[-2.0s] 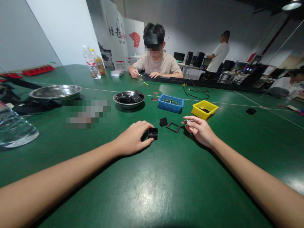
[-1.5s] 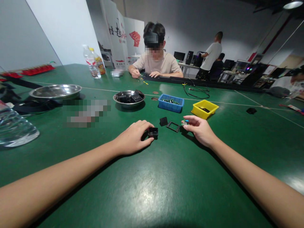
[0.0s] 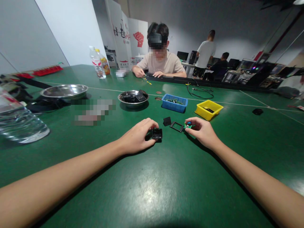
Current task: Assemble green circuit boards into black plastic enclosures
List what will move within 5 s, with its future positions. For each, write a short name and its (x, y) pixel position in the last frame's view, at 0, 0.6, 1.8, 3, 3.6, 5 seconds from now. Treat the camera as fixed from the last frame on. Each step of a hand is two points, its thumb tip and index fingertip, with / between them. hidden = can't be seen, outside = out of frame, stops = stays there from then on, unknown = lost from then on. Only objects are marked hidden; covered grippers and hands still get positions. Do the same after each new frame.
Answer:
right hand: (185, 129)/(184, 123) (185, 130)/(186, 121) (187, 128)/(187, 121) (190, 119)/(191, 126) (187, 124)/(189, 122) (190, 129)/(188, 125)

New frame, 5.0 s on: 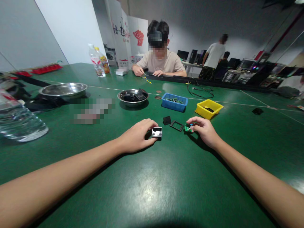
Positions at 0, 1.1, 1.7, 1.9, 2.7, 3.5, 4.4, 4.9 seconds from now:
right hand: (190, 128)/(187, 124) (190, 122)/(190, 121) (188, 123)/(189, 122) (187, 123)/(190, 122) (185, 126)/(188, 124) stops

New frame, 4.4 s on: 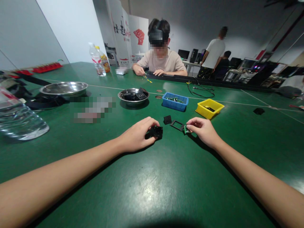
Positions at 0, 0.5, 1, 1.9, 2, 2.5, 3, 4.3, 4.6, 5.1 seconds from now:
black plastic enclosure: (158, 133) (158, 133) (159, 133) (160, 133) (160, 133) (159, 132) (164, 132) (166, 135) (164, 134) (160, 130)
green circuit board: (187, 129) (187, 129) (185, 129) (184, 129) (184, 129) (184, 129) (183, 129) (169, 135) (166, 135) (161, 131)
left hand: (156, 137)/(159, 130) (155, 137)/(158, 129) (159, 139)/(161, 128) (159, 139)/(162, 128) (160, 139)/(162, 129) (159, 138)/(162, 129) (162, 138)/(164, 128) (166, 142)/(168, 133) (164, 141)/(166, 131) (160, 136)/(162, 126)
right hand: (186, 127)/(188, 126) (188, 127)/(187, 125) (186, 127)/(186, 126) (185, 127)/(186, 127) (185, 127)/(186, 126) (185, 127)/(186, 126) (184, 125)/(186, 126) (174, 133)/(174, 135) (175, 133)/(174, 135) (179, 128)/(178, 130)

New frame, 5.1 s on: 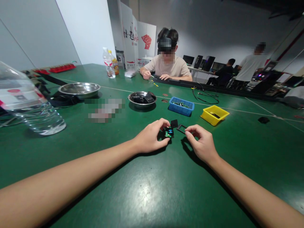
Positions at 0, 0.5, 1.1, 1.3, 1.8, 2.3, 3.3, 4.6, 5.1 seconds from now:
black plastic enclosure: (168, 133) (167, 135) (167, 135) (167, 136) (169, 137) (172, 140) (172, 139) (167, 140) (167, 140)
green circuit board: (169, 134) hidden hidden hidden hidden hidden hidden (167, 141) (166, 142)
left hand: (168, 139)/(170, 129) (168, 141)/(171, 133) (167, 141)/(172, 132) (166, 141)/(173, 131) (171, 142)/(170, 135) (171, 146)/(172, 140) (171, 144)/(173, 136) (174, 150)/(174, 137) (174, 150)/(175, 137)
right hand: (186, 132)/(185, 134) (187, 133)/(185, 130) (186, 134)/(183, 131) (186, 135)/(184, 131) (185, 134)/(182, 132) (176, 145)/(174, 138) (177, 147)/(174, 136) (176, 149)/(168, 139) (175, 149)/(168, 140)

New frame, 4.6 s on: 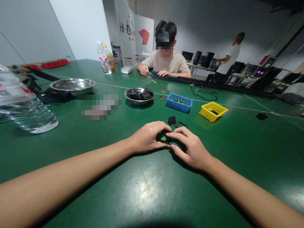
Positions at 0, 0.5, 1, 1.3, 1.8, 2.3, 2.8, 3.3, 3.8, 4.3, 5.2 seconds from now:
green circuit board: (164, 138) (164, 139) (165, 135) (164, 136) (164, 135) (165, 135) (166, 137) (165, 137) (168, 135) (166, 133) (168, 132)
black rectangular plastic frame: (181, 125) (181, 125) (181, 125) (181, 126) (186, 125) (187, 125) (184, 125) (181, 129) (181, 129) (181, 129) (183, 126)
left hand: (172, 147)/(171, 134) (171, 147)/(172, 134) (170, 144)/(168, 133) (168, 144)/(165, 135) (165, 143)/(163, 134) (165, 142)/(165, 134) (167, 145)/(167, 133) (162, 142)/(168, 131) (166, 142)/(165, 134) (166, 138)/(164, 133) (166, 138)/(166, 129)
right hand: (173, 147)/(166, 136) (173, 147)/(165, 138) (179, 137)/(175, 129) (184, 130)/(183, 125) (187, 128)/(188, 125) (189, 129)/(189, 124) (188, 128)/(188, 125) (185, 132)/(184, 128) (183, 134)/(182, 129) (184, 134)/(183, 129) (185, 131)/(183, 130)

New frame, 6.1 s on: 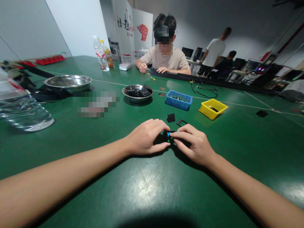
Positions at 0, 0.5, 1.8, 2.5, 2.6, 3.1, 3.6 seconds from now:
black plastic enclosure: (169, 137) (165, 129) (160, 129) stops
green circuit board: (169, 137) (166, 129) hidden hidden hidden hidden hidden
black square enclosure lid: (171, 118) (171, 118) (176, 129) (172, 132) (172, 132) (172, 132) (171, 129)
left hand: (169, 144)/(170, 134) (165, 135)/(164, 127) (170, 141)/(170, 126) (167, 135)/(177, 123) (166, 133)/(176, 123) (170, 139)/(171, 127) (168, 135)/(169, 126)
right hand: (176, 141)/(170, 136) (178, 132)/(174, 123) (178, 131)/(180, 129) (174, 134)/(175, 128) (173, 134)/(173, 130) (176, 132)/(176, 135) (174, 133)/(175, 139)

